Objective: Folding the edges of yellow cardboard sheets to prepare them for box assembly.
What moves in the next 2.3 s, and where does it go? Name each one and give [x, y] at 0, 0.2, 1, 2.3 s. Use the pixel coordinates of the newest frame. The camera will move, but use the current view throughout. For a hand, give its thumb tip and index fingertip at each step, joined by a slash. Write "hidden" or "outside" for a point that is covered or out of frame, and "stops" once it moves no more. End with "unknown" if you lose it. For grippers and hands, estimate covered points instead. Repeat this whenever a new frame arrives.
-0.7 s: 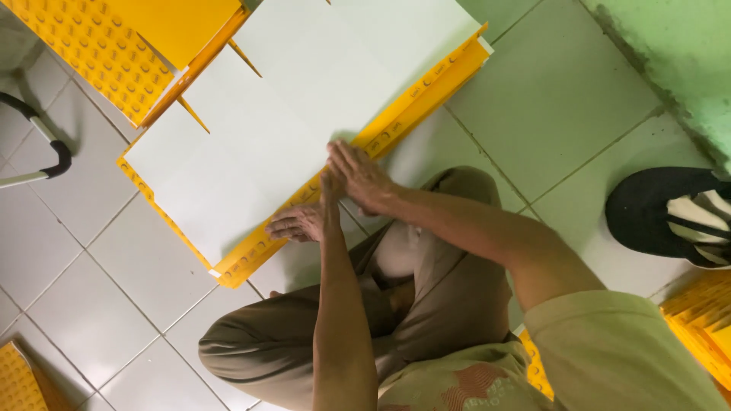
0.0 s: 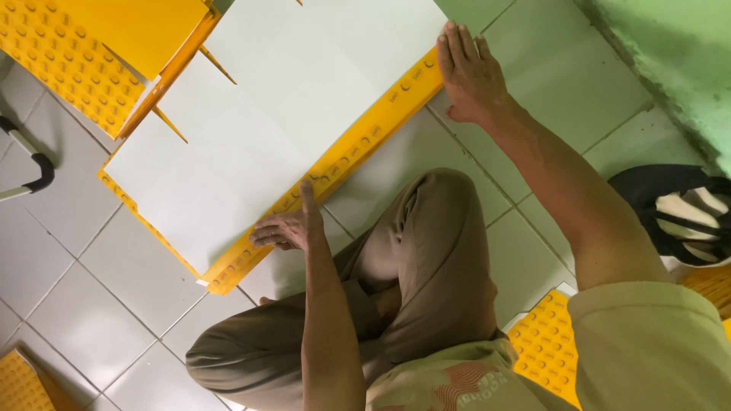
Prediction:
white and yellow cardboard box sheet: [283, 121] [291, 117] [285, 101] [312, 101]
left hand: [302, 178]/[256, 223] [308, 177]/[264, 214] [330, 177]/[311, 160] [281, 251]/[218, 244]
right hand: [453, 105]/[444, 33] [447, 99]/[444, 41] [418, 99]/[440, 42] [388, 182]/[346, 134]

